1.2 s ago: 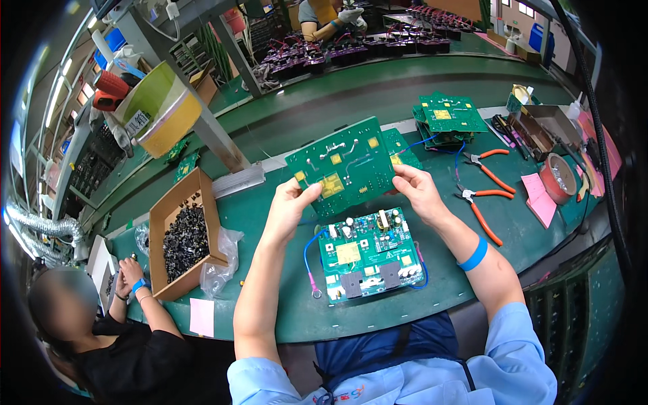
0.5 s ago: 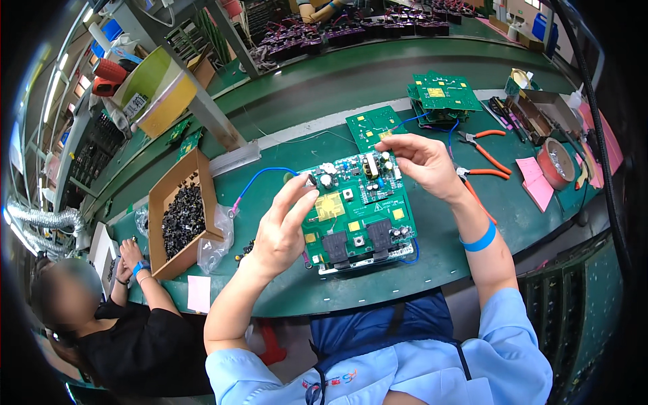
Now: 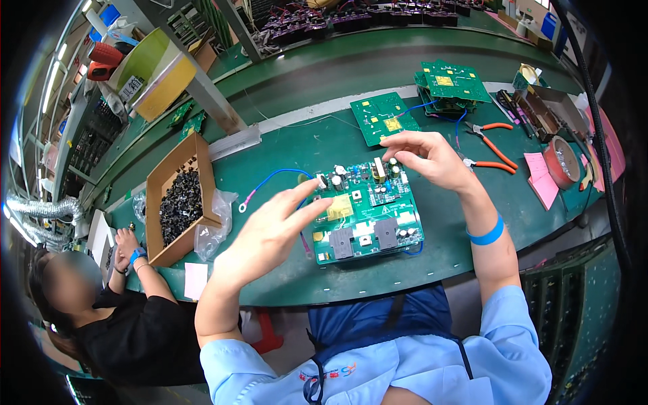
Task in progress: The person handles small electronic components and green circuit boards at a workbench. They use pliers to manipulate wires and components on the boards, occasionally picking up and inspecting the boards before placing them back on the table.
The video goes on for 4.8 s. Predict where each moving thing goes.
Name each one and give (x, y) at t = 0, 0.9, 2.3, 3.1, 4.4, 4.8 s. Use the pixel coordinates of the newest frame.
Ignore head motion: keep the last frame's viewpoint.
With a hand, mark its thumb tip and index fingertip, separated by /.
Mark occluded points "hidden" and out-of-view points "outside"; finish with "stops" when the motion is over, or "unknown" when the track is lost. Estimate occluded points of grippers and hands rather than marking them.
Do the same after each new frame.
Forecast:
green circuit board with blue wire: (385, 118) (384, 115) (377, 105) (365, 112) (334, 125) (326, 124)
orange-handled cutting pliers: (484, 170) (484, 170) (484, 170) (484, 170) (479, 176) (432, 137)
left hand: (291, 223)/(320, 199) (364, 132)/(358, 128) (294, 124)/(308, 125) (315, 128)/(327, 132) (335, 143)/(339, 130) (328, 139)/(331, 128)
right hand: (400, 156)/(384, 144) (408, 140)/(409, 126) (411, 122)/(401, 119) (403, 133)/(393, 130) (488, 197)/(496, 164) (451, 160)/(456, 137)

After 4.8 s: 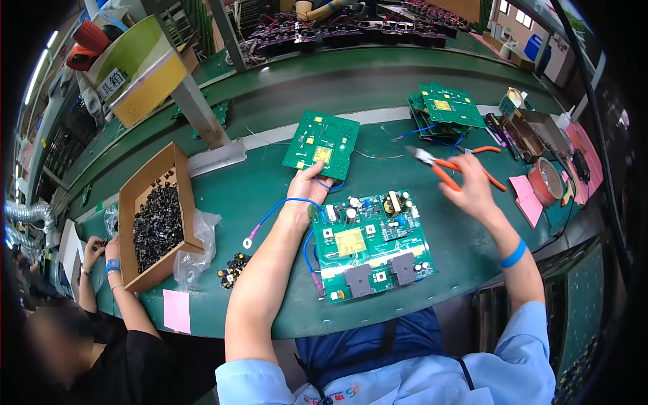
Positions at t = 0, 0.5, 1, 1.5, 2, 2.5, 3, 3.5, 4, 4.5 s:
green circuit board with blue wire: (322, 145) (324, 147) (327, 146) (311, 143) (338, 140) (365, 157) (392, 161) (376, 243) stops
orange-handled cutting pliers: (441, 166) (381, 169) (379, 173) (418, 162) (433, 169) stops
left hand: (320, 160)/(322, 148) (326, 164)/(326, 151) (333, 162)/(333, 150) (307, 152)/(313, 145) (322, 161)/(329, 146) (336, 167)/(344, 153) (316, 170)/(313, 160) (315, 168)/(313, 161) (289, 211)/(292, 219) (313, 229)/(321, 236)
right hand: (446, 185)/(452, 162) (394, 185)/(393, 155) (398, 185)/(394, 165) (421, 179)/(431, 150) (423, 157)/(421, 145) (408, 148)/(394, 145) (454, 165)/(442, 137) (432, 254)/(420, 227) (396, 307)/(388, 271) (390, 278)/(390, 263)

